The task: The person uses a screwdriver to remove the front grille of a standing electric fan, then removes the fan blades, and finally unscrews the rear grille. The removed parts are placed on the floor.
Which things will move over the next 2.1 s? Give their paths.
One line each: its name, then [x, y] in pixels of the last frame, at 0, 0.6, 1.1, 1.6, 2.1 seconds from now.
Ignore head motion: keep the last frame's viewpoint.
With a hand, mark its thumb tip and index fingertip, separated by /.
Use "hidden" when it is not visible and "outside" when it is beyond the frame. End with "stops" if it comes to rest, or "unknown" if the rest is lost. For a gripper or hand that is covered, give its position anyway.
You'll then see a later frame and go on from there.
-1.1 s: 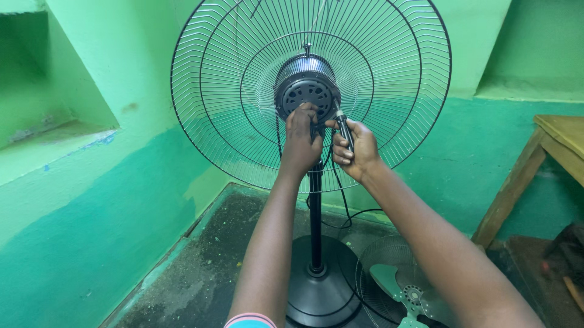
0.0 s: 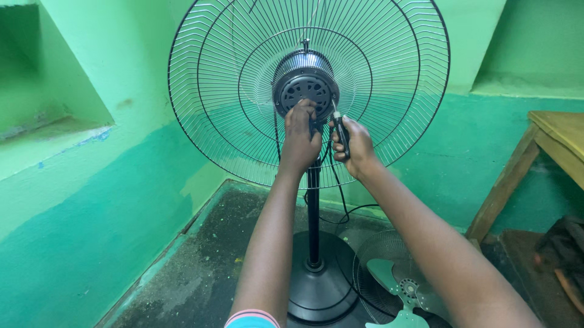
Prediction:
black-handled screwdriver: [340, 128] [341, 123] [342, 123] [352, 113] [358, 126]
left hand: [314, 133]/[313, 113] [315, 134]/[314, 109] [316, 134]/[315, 113] [317, 134]/[315, 115] [325, 121]/[332, 97]
right hand: [345, 117]/[333, 124] [348, 113]/[331, 122] [350, 114]/[334, 123] [345, 119]/[359, 109] [359, 128]/[355, 99]

